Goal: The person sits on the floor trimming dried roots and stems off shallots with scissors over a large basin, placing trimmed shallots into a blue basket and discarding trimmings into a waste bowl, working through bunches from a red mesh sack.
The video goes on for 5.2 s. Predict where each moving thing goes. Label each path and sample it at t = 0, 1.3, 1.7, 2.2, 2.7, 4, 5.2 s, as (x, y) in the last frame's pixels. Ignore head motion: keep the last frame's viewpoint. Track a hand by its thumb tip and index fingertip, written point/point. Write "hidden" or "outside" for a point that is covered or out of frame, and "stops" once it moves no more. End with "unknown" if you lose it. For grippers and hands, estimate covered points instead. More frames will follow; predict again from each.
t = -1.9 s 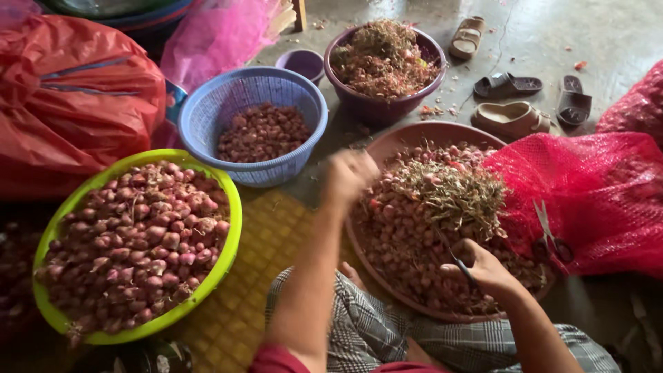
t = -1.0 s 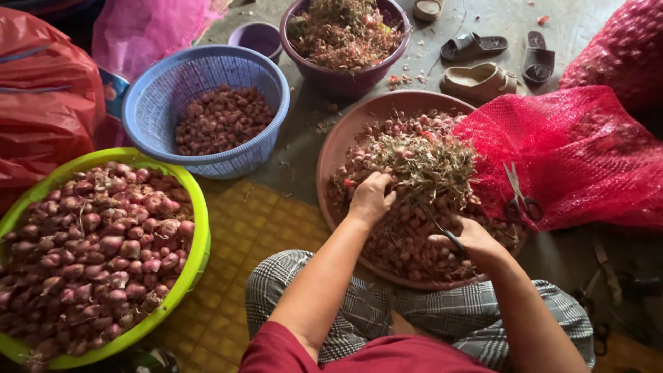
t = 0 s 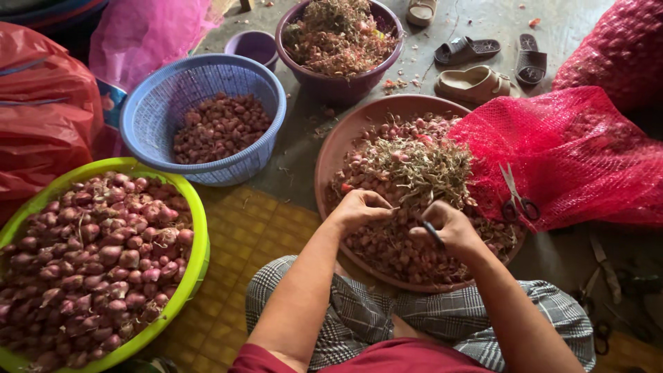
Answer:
black-handled scissors: (430, 229) (436, 225) (445, 219) (433, 214) (425, 208) (448, 211) (435, 131)
left hand: (391, 214)/(391, 209) (406, 198)/(401, 194) (389, 171)/(390, 166) (390, 166)/(394, 154) (398, 177)/(389, 170) (403, 167)/(396, 159) (391, 154)/(388, 166)
right hand: (411, 231)/(421, 220) (424, 232)/(434, 228) (429, 225)/(434, 216) (421, 220)/(427, 217) (416, 218)/(420, 215) (434, 215)/(439, 213) (430, 146)/(437, 131)

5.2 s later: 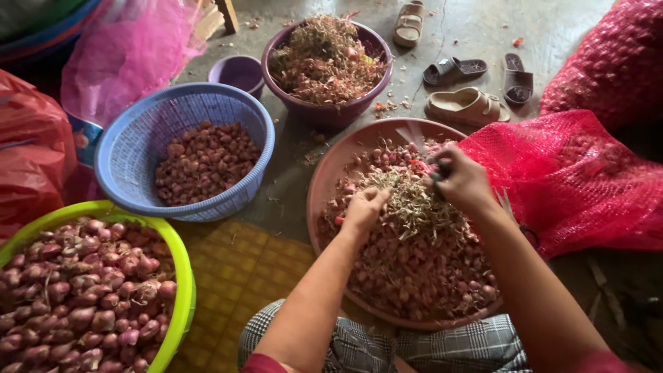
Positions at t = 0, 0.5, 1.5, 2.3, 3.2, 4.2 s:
black-handled scissors: (433, 168) (413, 199) (433, 252) (438, 284) (427, 268) (415, 256)
left hand: (387, 189)/(384, 201) (409, 204)/(407, 201) (404, 225)/(401, 226) (388, 233)/(386, 225) (375, 219)/(373, 212) (388, 233)/(385, 223)
right hand: (429, 184)/(435, 167) (413, 205)/(411, 188) (421, 261)/(425, 255) (426, 294)/(429, 274) (412, 276)/(413, 263) (401, 264)/(410, 251)

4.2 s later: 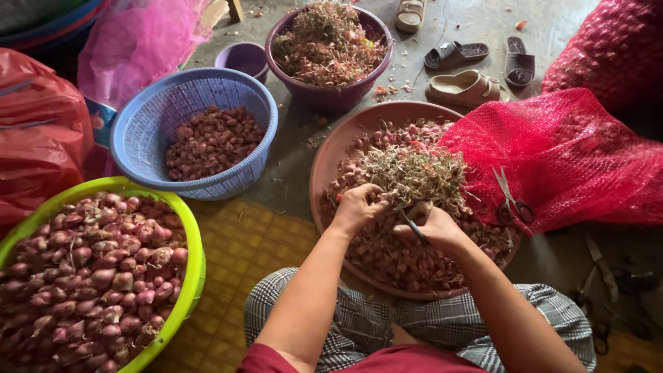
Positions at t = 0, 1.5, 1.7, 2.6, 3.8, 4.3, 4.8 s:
black-handled scissors: (410, 223) (426, 227) (419, 230) (431, 242) (396, 214) (410, 230) (407, 237)
handful of shallots: hidden (379, 213) (361, 199) hidden hidden hidden hidden
left hand: (385, 202)/(383, 194) (379, 196)/(381, 201) (355, 176)/(359, 185) (381, 205)/(375, 192) (367, 190)/(371, 188) (369, 191)/(374, 189) (383, 205)/(381, 201)
right hand: (397, 230)/(407, 220) (406, 231)/(423, 215) (402, 232)/(414, 215) (416, 252)/(424, 240) (381, 220)/(384, 219) (394, 238)/(404, 229) (389, 243)/(403, 233)

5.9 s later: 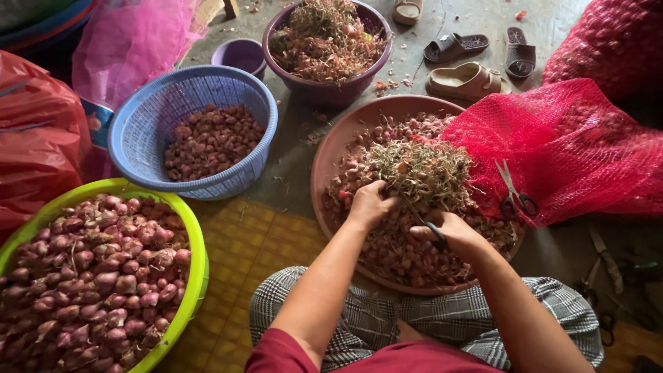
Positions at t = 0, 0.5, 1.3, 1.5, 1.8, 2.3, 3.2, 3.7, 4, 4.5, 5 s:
black-handled scissors: (428, 225) (414, 207) (418, 214) (426, 220) (435, 225) (433, 223) (434, 223) (458, 219) (450, 230) (440, 227) (451, 207)
left hand: (395, 198)/(389, 191) (390, 191)/(387, 188) (386, 192)/(385, 193) (374, 187)/(371, 190) (390, 191)/(383, 181) (394, 189)/(391, 178) (334, 162)/(328, 161) (419, 176)/(414, 171) (411, 184)/(406, 179) (403, 200)/(399, 197) (415, 184)/(417, 172)
right hand: (414, 231)/(419, 232) (397, 212)/(397, 208) (403, 218)/(403, 212) (411, 227)/(413, 227) (421, 232)/(426, 227) (421, 233)/(426, 224) (416, 228)/(423, 217) (444, 224)/(447, 220) (437, 239)/(440, 232) (427, 233)/(435, 228) (438, 212)/(439, 193)

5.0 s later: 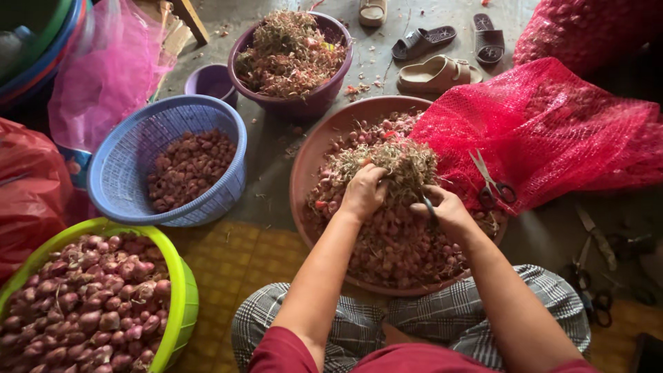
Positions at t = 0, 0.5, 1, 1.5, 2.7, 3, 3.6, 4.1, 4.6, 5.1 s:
black-handled scissors: (426, 201) (432, 211) (424, 225) (412, 229) (417, 233) (444, 236) (435, 241) (415, 236) (412, 239) (437, 239)
left hand: (386, 182)/(387, 171) (393, 181)/(386, 178) (367, 193)/(372, 197) (376, 205)/(382, 209) (384, 218)/(386, 217) (376, 208)/(359, 192) (377, 212)/(377, 218) (375, 220)/(381, 222) (374, 222)/(381, 227) (379, 208)/(383, 214)
right hand: (411, 207)/(413, 188) (417, 217)/(415, 200) (419, 237)/(424, 229) (404, 240)/(411, 232) (411, 247)/(408, 227) (431, 249)/(432, 231) (434, 260)/(433, 245) (408, 248)/(406, 232) (404, 252)/(403, 231) (425, 252)/(428, 232)

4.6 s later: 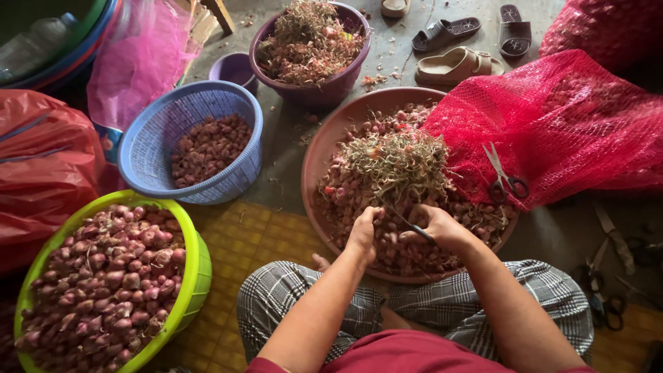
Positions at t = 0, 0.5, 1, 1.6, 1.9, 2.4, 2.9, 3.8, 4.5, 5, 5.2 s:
black-handled scissors: (411, 226) (437, 228) (436, 221) (416, 212) (415, 217) (442, 228) (426, 230) (430, 232) (424, 228) (401, 225) (405, 227)
left hand: (377, 209)/(383, 214) (382, 195)/(386, 202) (386, 187)/(383, 190) (384, 193)/(390, 197) (385, 199)/(390, 206) (379, 208)/(374, 204) (386, 205)/(387, 211) (379, 208)/(369, 194) (370, 207)/(365, 206) (374, 210)/(368, 210) (375, 211)/(370, 209)
right hand: (402, 238)/(404, 219) (423, 239)/(428, 221) (427, 231)/(428, 223) (404, 221)/(405, 208) (404, 227)/(408, 214) (427, 236)/(433, 225) (417, 240)/(420, 231) (418, 243)/(416, 218) (418, 244)/(416, 230) (391, 236)/(398, 227) (395, 238)/(399, 226)

